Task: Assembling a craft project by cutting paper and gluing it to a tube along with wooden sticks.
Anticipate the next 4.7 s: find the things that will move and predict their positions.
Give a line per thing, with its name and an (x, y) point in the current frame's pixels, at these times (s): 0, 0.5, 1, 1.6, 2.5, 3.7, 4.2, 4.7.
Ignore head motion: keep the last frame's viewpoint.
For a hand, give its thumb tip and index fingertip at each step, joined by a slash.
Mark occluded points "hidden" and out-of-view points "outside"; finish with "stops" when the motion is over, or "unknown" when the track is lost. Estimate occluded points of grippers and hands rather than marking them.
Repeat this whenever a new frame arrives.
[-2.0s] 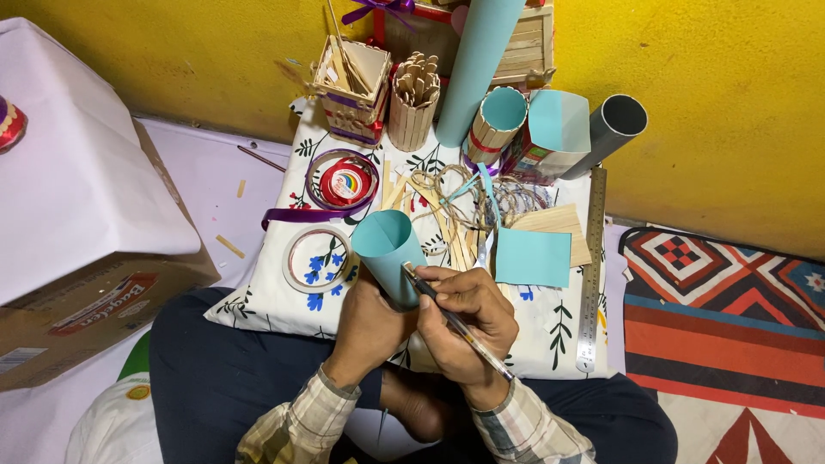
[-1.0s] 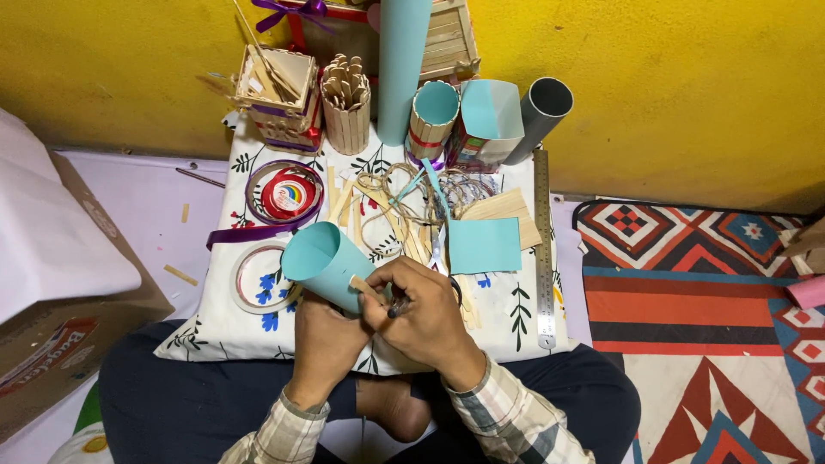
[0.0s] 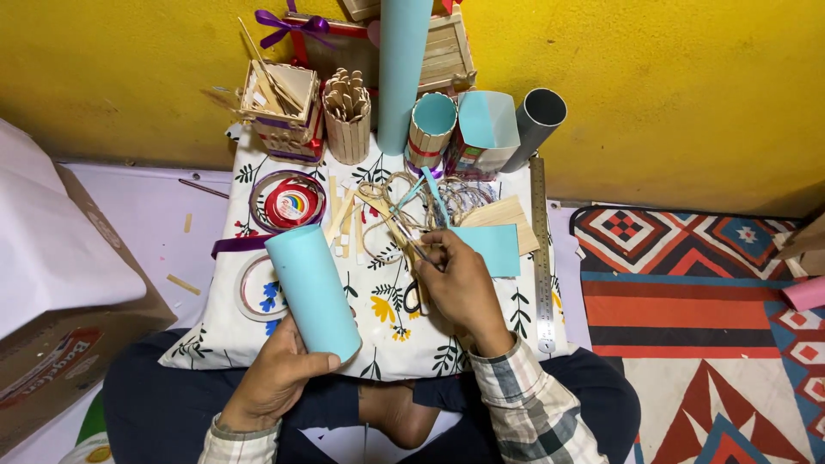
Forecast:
short light blue paper tube with cardboard base: (313, 294) (311, 308) (308, 308) (318, 312) (324, 329) (325, 346) (324, 351) (318, 362)
black-handled scissors: (414, 290) (414, 290) (414, 290) (414, 290) (409, 280) (415, 288) (437, 305) (414, 336)
pen: (418, 246) (472, 248) (367, 213) (447, 206) (480, 200) stops
coil of jute twine: (407, 200) (407, 200) (407, 200) (407, 200) (407, 200) (394, 212) (395, 217) (392, 221)
left hand: (332, 363)/(334, 302) (319, 337)/(326, 302) (318, 337)/(326, 301) (319, 332)/(328, 297) (337, 342)/(319, 286) (330, 337)/(329, 320) (329, 336)/(330, 325) (325, 346)/(327, 331)
right hand: (420, 264)/(421, 247) (476, 279)/(473, 259) (372, 239)/(374, 228) (447, 210)/(448, 186) (412, 297)/(437, 295) (452, 313)/(460, 292) (478, 329)/(477, 281) (449, 374)/(430, 321)

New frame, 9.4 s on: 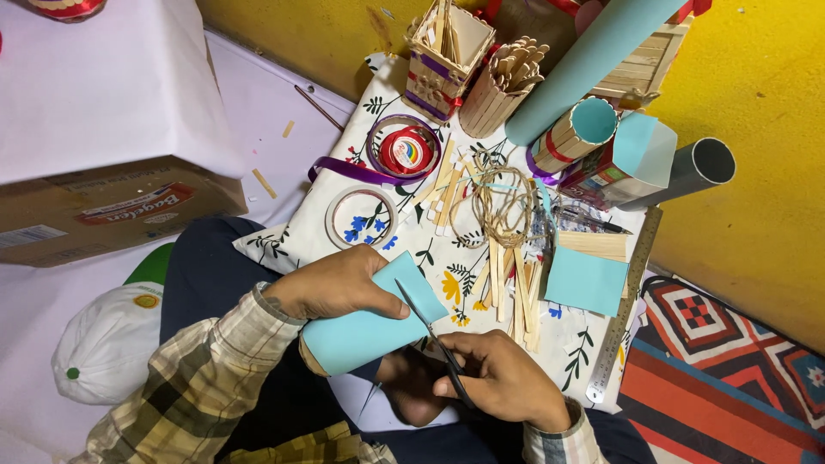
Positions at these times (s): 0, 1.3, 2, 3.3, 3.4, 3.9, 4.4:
short light blue paper tube with cardboard base: (371, 320) (382, 322) (385, 318) (399, 323) (399, 321) (410, 290) (427, 236)
black-handled scissors: (438, 344) (441, 338) (446, 331) (459, 321) (459, 320) (491, 307) (522, 277)
left hand: (396, 315)/(393, 311) (403, 319)/(399, 311) (408, 288)/(400, 298) (428, 291)/(410, 299) (428, 290)/(413, 297) (428, 258)/(427, 265) (419, 241)/(416, 207)
right hand: (435, 389)/(435, 373) (438, 382)/(433, 350) (442, 376)/(440, 340) (441, 366)/(451, 312) (441, 365)/(452, 312) (467, 333)/(490, 292) (518, 306)/(546, 318)

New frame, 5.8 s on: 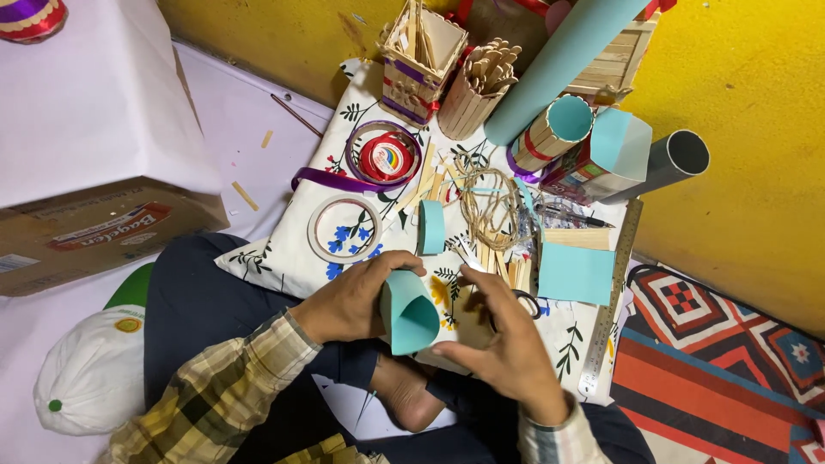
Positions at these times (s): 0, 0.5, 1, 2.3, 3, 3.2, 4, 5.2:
short light blue paper tube with cardboard base: (409, 312) (425, 328) (438, 357) (418, 286) (411, 286) (426, 311) (418, 347) (413, 353)
left hand: (403, 331)/(419, 266) (409, 331)/(437, 288) (422, 344)/(436, 324) (428, 292)/(401, 226) (441, 320)/(405, 233) (444, 346)/(432, 262) (438, 352)/(439, 271) (422, 353)/(431, 278)
right hand: (435, 350)/(459, 268) (439, 361)/(453, 304) (451, 360)/(441, 332) (462, 315)/(461, 308) (470, 324)/(477, 295) (463, 349)/(472, 300) (457, 335)/(451, 314) (451, 331)/(447, 309)

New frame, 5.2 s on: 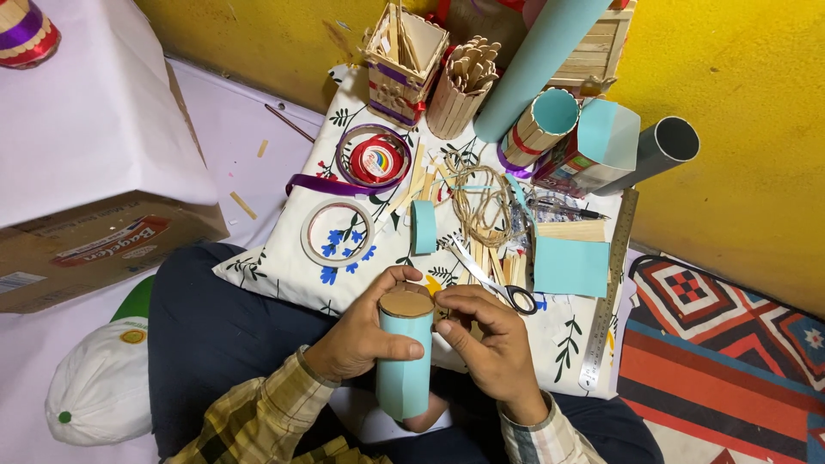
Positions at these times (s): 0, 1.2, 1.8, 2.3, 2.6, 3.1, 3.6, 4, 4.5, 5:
short light blue paper tube with cardboard base: (405, 351) (401, 346) (408, 331) (432, 320) (423, 336) (438, 337) (415, 311) (419, 314) (432, 320) (452, 312)
left hand: (412, 350)/(421, 276) (385, 263)/(428, 293) (383, 268)/(419, 281) (388, 269)/(423, 279) (392, 287)/(416, 297) (393, 267)/(427, 286) (355, 262)/(385, 252) (360, 274)/(373, 249) (408, 339)/(375, 283) (421, 347)/(406, 276)
right hand: (441, 328)/(436, 306) (446, 316)/(433, 279) (416, 351)/(432, 271) (429, 333)/(435, 283) (418, 347)/(425, 285) (413, 356)/(419, 291) (430, 368)/(456, 334) (440, 335)/(455, 346) (474, 316)/(464, 305) (456, 333)/(460, 328)

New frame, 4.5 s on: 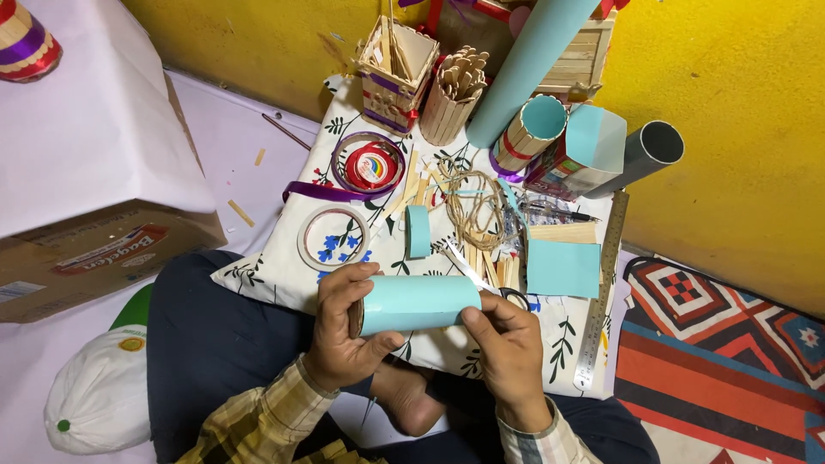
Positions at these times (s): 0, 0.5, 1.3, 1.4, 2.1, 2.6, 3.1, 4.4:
short light blue paper tube with cardboard base: (416, 304) (436, 298) (366, 290) (365, 286) (412, 256) (413, 271) stops
black-handled scissors: (483, 284) (483, 284) (483, 284) (483, 284) (483, 284) (486, 295) (492, 295) (505, 345)
narrow light blue paper ring: (418, 231) (418, 231) (421, 231) (416, 225) (463, 156) stops
white tape roll: (333, 238) (333, 238) (333, 238) (333, 238) (333, 238) (333, 238) (329, 240) (318, 275)
left hand: (403, 338)/(370, 284) (415, 346)/(401, 277) (405, 322)/(358, 259) (405, 321)/(357, 257) (444, 291)/(403, 237) (422, 299)/(368, 225) (361, 281)/(351, 231) (329, 286)/(335, 251)
right hand: (467, 317)/(458, 306) (449, 332)/(452, 327) (415, 258)/(429, 250) (415, 251)/(419, 251) (496, 245)/(506, 240) (479, 340)/(502, 291) (490, 322)/(511, 296) (534, 364)/(496, 331)

